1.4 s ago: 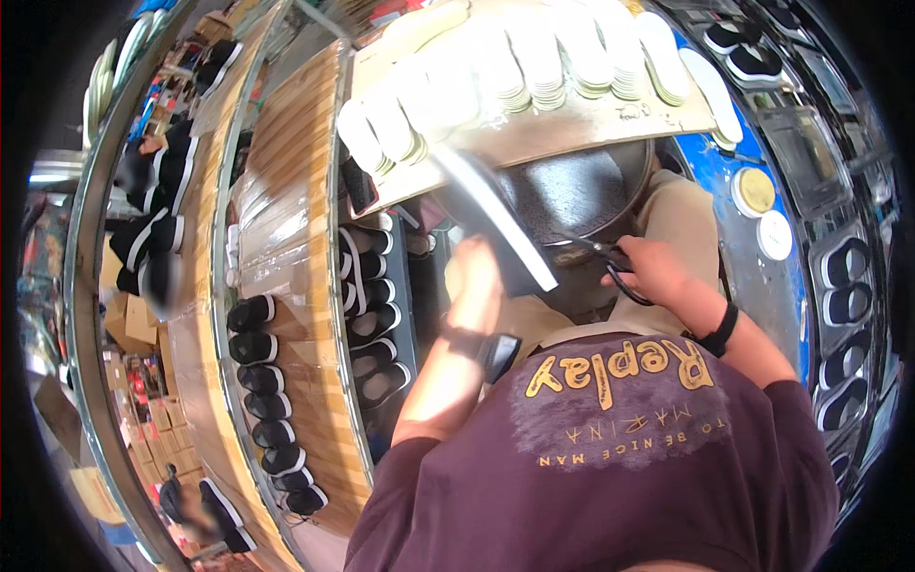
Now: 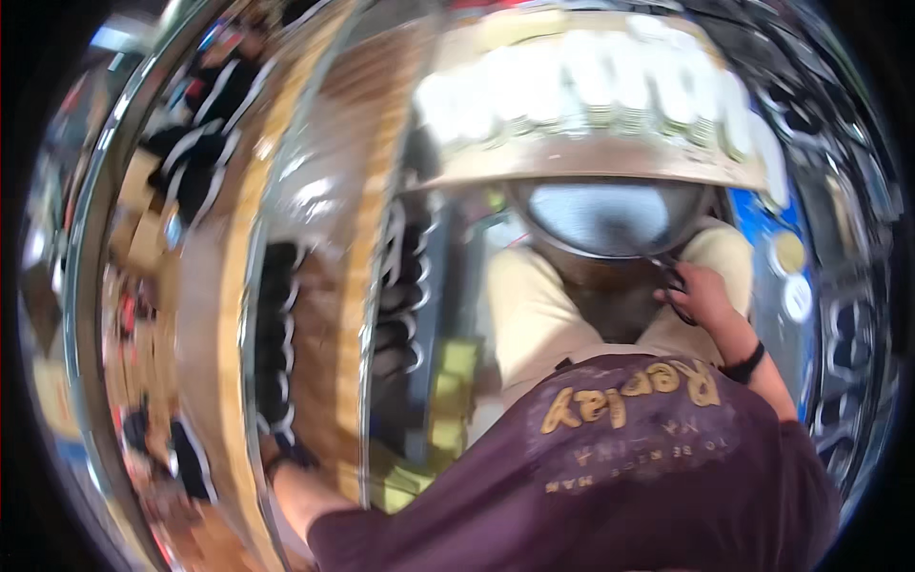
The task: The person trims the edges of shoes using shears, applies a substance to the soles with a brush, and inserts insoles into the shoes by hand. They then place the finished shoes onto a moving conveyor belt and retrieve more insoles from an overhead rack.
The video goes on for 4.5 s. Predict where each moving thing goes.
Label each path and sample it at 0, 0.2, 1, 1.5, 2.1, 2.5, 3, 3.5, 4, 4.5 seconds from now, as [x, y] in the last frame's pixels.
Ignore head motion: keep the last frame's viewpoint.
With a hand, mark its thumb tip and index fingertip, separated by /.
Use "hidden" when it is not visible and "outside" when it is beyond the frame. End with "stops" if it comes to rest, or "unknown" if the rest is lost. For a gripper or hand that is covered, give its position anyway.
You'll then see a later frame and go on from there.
black-handled shears: [671, 279] [688, 275] [846, 290] [646, 263] [666, 255] [659, 217] [662, 223] [770, 360] hidden hidden
pair of black slip-on shoes: [849, 336] [849, 336] [855, 315] [688, 192] [646, 202] [602, 227] [584, 250] [568, 210] [632, 208] [625, 218]
left hand: [256, 431]/[248, 431] [259, 358]/[250, 363] [524, 227]/[525, 221] [594, 242]/[594, 243] [614, 214]/[599, 222] [576, 233]/[581, 238] [572, 249]/[583, 252] [534, 253]/[544, 253] [625, 215]/[619, 211] [750, 166]/[748, 155]
right hand: [662, 297]/[682, 283] [689, 295]/[705, 288] [841, 304]/[847, 308] [667, 263]/[677, 259] [671, 276]/[674, 252] [652, 243]/[673, 236] [654, 244]/[677, 246] [767, 381]/[775, 379] [780, 284]/[784, 282] [766, 213]/[769, 204]

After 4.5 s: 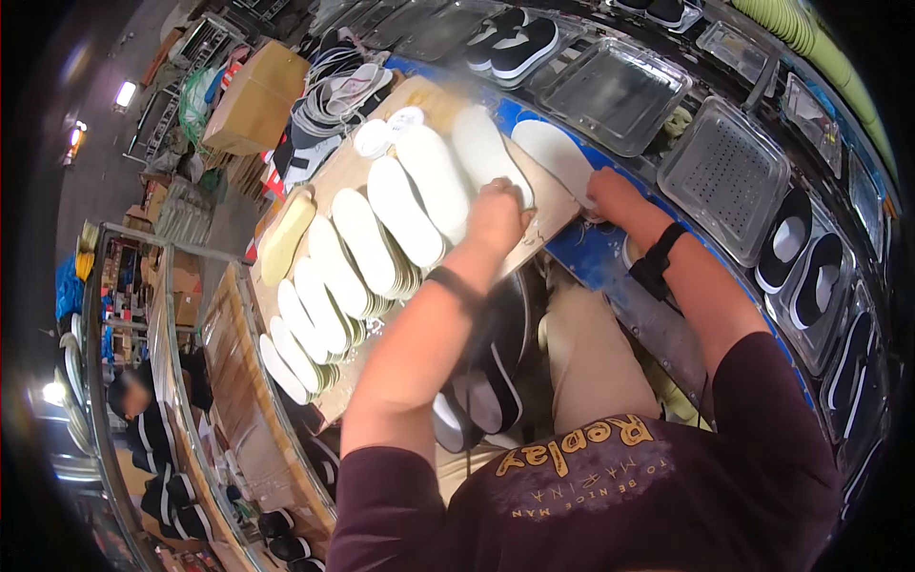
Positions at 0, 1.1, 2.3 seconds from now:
white and green insole: [488, 153] [381, 494] [444, 394]
white and green insole: [558, 159] [533, 424] [480, 383]
left hand: [534, 214]/[523, 203] [312, 518]/[318, 520] [463, 416]/[459, 412]
right hand: [599, 209]/[595, 197] [623, 352]/[615, 348] [512, 394]/[516, 388]

